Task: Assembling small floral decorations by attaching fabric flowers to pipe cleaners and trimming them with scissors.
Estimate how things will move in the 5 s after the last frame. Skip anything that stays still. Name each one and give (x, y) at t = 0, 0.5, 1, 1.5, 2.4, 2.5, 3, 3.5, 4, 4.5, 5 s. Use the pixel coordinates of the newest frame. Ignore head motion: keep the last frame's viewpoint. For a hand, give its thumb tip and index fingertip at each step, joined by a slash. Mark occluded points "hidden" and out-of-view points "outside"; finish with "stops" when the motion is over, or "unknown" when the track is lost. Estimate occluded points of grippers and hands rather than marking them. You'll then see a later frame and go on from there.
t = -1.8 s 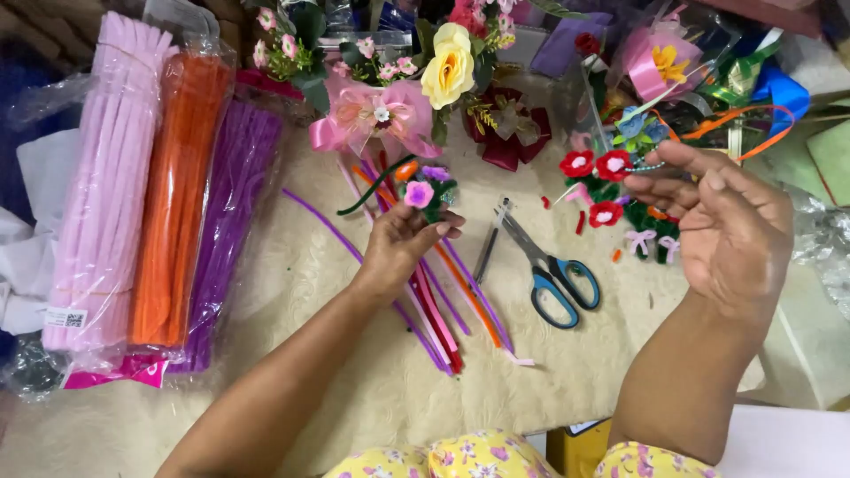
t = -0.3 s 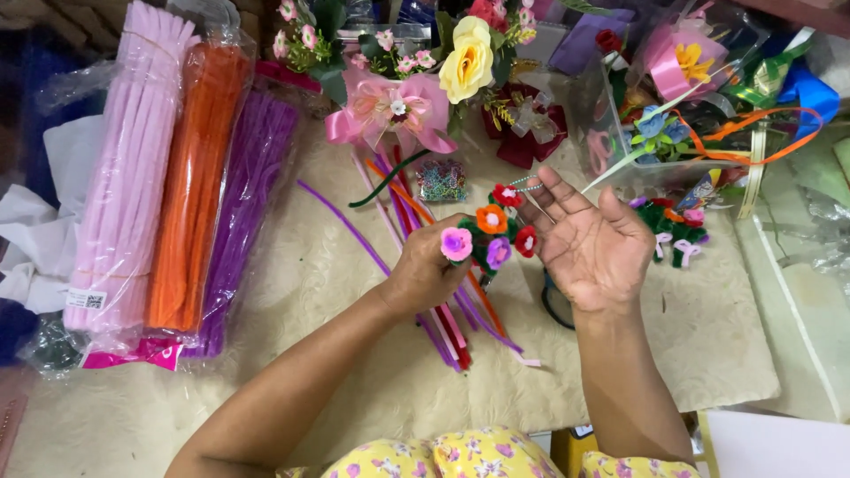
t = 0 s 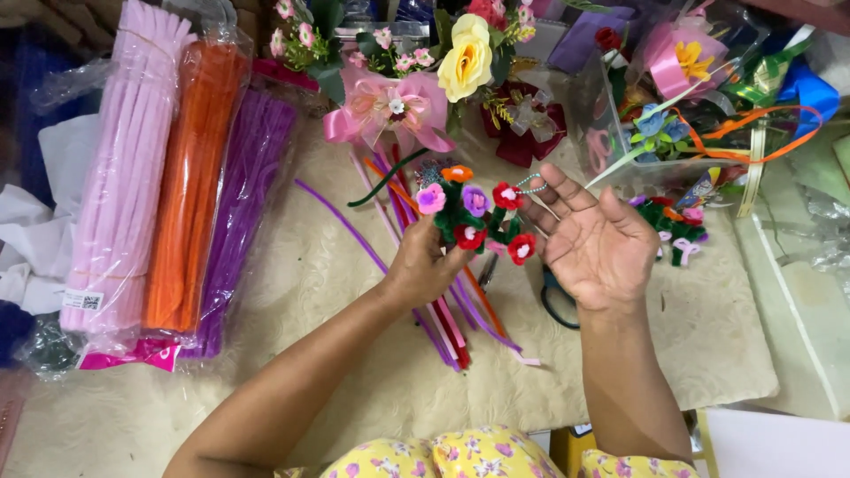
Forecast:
pink, orange and purple pipe-cleaner bouquet: (454, 204) (440, 198) (438, 198) (444, 198) (461, 186) (458, 184) (438, 176) (388, 200) (374, 221) (355, 221) (375, 233)
red pipe-cleaner bouquet with bead chain: (502, 228) (640, 231) (626, 222) (622, 227) (618, 235) stops
blue and black scissors: (550, 287) (550, 287) (550, 287) (550, 287) (550, 287) (550, 287) (550, 287) (550, 287) (548, 267) (585, 278) (519, 351)
left hand: (475, 238)/(471, 231) (467, 227)/(469, 216) (457, 229)/(463, 215) (464, 228)/(464, 221) (444, 210)/(464, 222) (455, 216)/(469, 220) (454, 206)/(461, 206) (426, 230)/(426, 211) (409, 240)/(404, 216) (390, 233)/(383, 222) (418, 247)/(408, 238)
right hand: (611, 194)/(548, 169) (760, 229)/(721, 207) (677, 224)/(678, 200) (637, 229)/(652, 221) (460, 241)/(449, 244) (456, 240)/(450, 244) (463, 237)/(454, 243) (454, 251)/(444, 255) (566, 308)/(582, 271) (611, 309)/(627, 292) (533, 344)/(513, 363)

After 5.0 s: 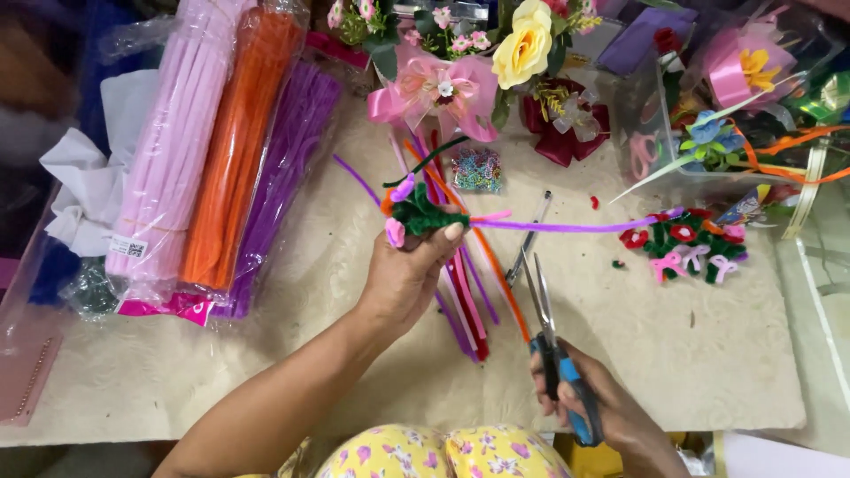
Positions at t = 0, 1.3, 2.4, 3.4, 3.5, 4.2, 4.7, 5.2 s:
pink, orange and purple pipe-cleaner bouquet: (416, 212) (447, 265) (454, 273) (432, 231) (439, 223) (477, 207) (480, 209) (489, 216)
blue and black scissors: (551, 345) (507, 307) (509, 320) (595, 276) (596, 273) (580, 273) stops
left hand: (457, 231)/(448, 221) (491, 274)/(488, 261) (485, 282)/(490, 269) (473, 254)/(472, 239) (473, 258)/(472, 238) (473, 252)/(479, 237) (483, 260)/(488, 232) (480, 269)/(480, 269)
right hand: (556, 344)/(534, 361) (480, 333)/(483, 296) (480, 333)/(492, 341) (572, 286)/(601, 312) (572, 281)/(608, 315) (582, 304)/(613, 293) (498, 247)/(483, 234) (477, 240)/(468, 237)

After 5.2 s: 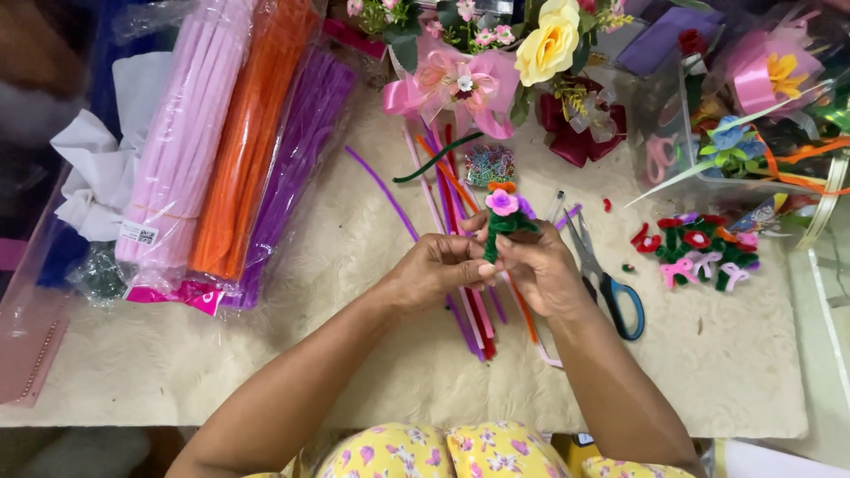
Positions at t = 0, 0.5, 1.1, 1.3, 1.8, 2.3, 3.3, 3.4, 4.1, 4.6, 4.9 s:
pink, orange and purple pipe-cleaner bouquet: (505, 214) (510, 210) (517, 214) (504, 222) (486, 218) (473, 233) (495, 198) stops
long purple pipe cleaner: (420, 244) (420, 244) (420, 244) (420, 244) (420, 244) (420, 244) (419, 245) (412, 247) (374, 248) (374, 237) (374, 237)
pale pink pipe cleaner: (442, 235) (442, 235) (442, 235) (442, 235) (442, 235) (442, 235) (442, 235) (442, 235) (442, 235) (442, 237) (402, 234)
left hand: (493, 268)/(493, 267) (492, 255)/(490, 254) (495, 250)/(489, 217) (490, 246)/(477, 198) (467, 225)/(472, 202) (467, 227)/(471, 194) (407, 212)/(397, 206) (405, 221)/(393, 211) (367, 213)/(368, 194) (442, 224)/(442, 216) (407, 211)/(398, 203)
right hand: (492, 238)/(483, 235) (493, 227)/(490, 222) (491, 235)/(495, 227) (487, 237)/(494, 237) (481, 239)/(482, 244) (461, 251)/(468, 248) (495, 220)/(495, 221) stops

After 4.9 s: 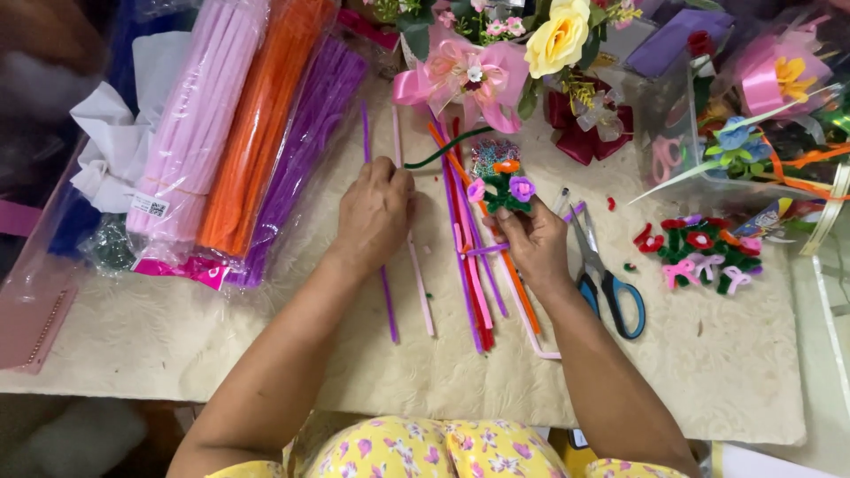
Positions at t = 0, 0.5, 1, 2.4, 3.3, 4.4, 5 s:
pink, orange and purple pipe-cleaner bouquet: (502, 190) (504, 189) (506, 190) (430, 177) (441, 174) (518, 85) (500, 85)
long purple pipe cleaner: (376, 223) (359, 218) (391, 202) (414, 225) (401, 213) (445, 150) (445, 150)
short purple pipe cleaner piece: (534, 236) (534, 236) (534, 236) (523, 237) (574, 190) (555, 137) (544, 111)
left hand: (412, 202)/(404, 193) (372, 198)/(371, 188) (395, 185)/(408, 171) (441, 207)/(440, 199) (454, 205)/(460, 201) (528, 125)/(530, 129) (516, 112)/(518, 111)
right hand: (496, 208)/(495, 211) (499, 207)/(498, 210) (502, 208)/(495, 214) (551, 223)/(531, 204) (585, 187)/(576, 169) (334, 396)/(292, 266) (528, 212)/(534, 174)

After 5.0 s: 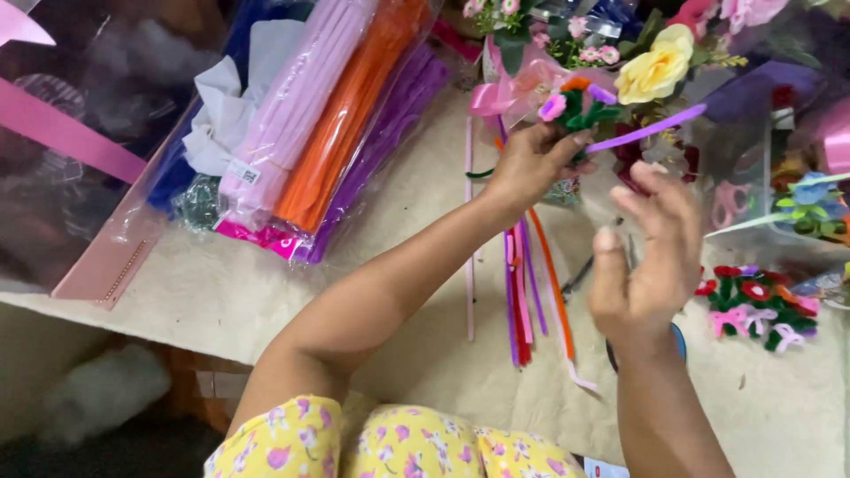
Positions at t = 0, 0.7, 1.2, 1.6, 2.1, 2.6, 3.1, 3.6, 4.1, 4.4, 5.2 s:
pink, orange and purple pipe-cleaner bouquet: (579, 106) (580, 141) (585, 159) (559, 174) (551, 181) (579, 184) (590, 185) (585, 181) (568, 183) (561, 184) (547, 168)
short purple pipe cleaner piece: (639, 134) (674, 189) (650, 192) (607, 198) (587, 201) (616, 199) (606, 200) (606, 201) (596, 202) (589, 205) (575, 197)
left hand: (592, 134)/(591, 133) (582, 177)/(587, 161) (584, 197)/(590, 178) (559, 208)/(562, 196) (559, 211)/(561, 193) (552, 201)/(553, 161) (562, 229)/(571, 199) (575, 224)/(585, 205) (563, 218)/(570, 207) (563, 217)/(569, 204) (557, 199)/(564, 186)
right hand: (607, 228)/(618, 193) (656, 181)/(638, 181) (619, 189)/(614, 186) (591, 197)/(586, 197) (569, 203)/(568, 196) (594, 199)/(593, 196) (597, 205)/(603, 191) (590, 203)/(596, 195) (570, 204)/(578, 207) (571, 203)/(569, 210) (571, 197)/(561, 199)

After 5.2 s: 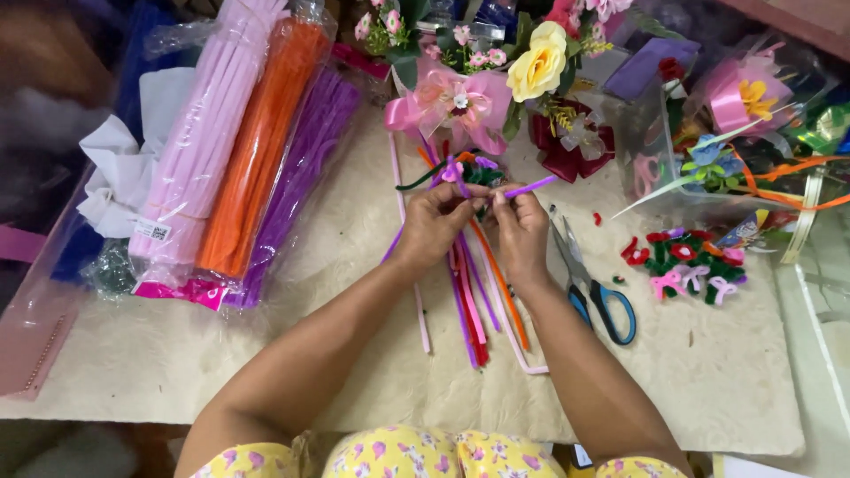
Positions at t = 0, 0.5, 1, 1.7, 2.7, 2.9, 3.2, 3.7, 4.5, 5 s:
pink, orange and purple pipe-cleaner bouquet: (470, 171) (472, 172) (478, 172) (480, 175) (483, 187) (486, 189) (489, 184) stops
short purple pipe cleaner piece: (499, 195) (482, 195) (483, 197) (475, 198) (473, 212) (476, 217) (501, 202) (506, 200) (511, 209) (525, 211)
left hand: (485, 200)/(489, 186) (472, 202)/(472, 185) (473, 200)/(455, 174) (473, 205)/(476, 188) (479, 221)/(485, 203) (482, 228)/(489, 210) (491, 227)/(497, 199) (495, 229)/(484, 194) (491, 212)/(497, 210) (489, 212)/(490, 222)
right hand: (499, 195)/(491, 198) (496, 191)/(493, 190) (494, 197)/(491, 193) (501, 200)/(482, 194) (471, 218)/(462, 197) (469, 218)/(461, 205) (509, 201)/(498, 202) (522, 191)/(509, 193) (529, 201)/(513, 209) (544, 203)/(526, 212)

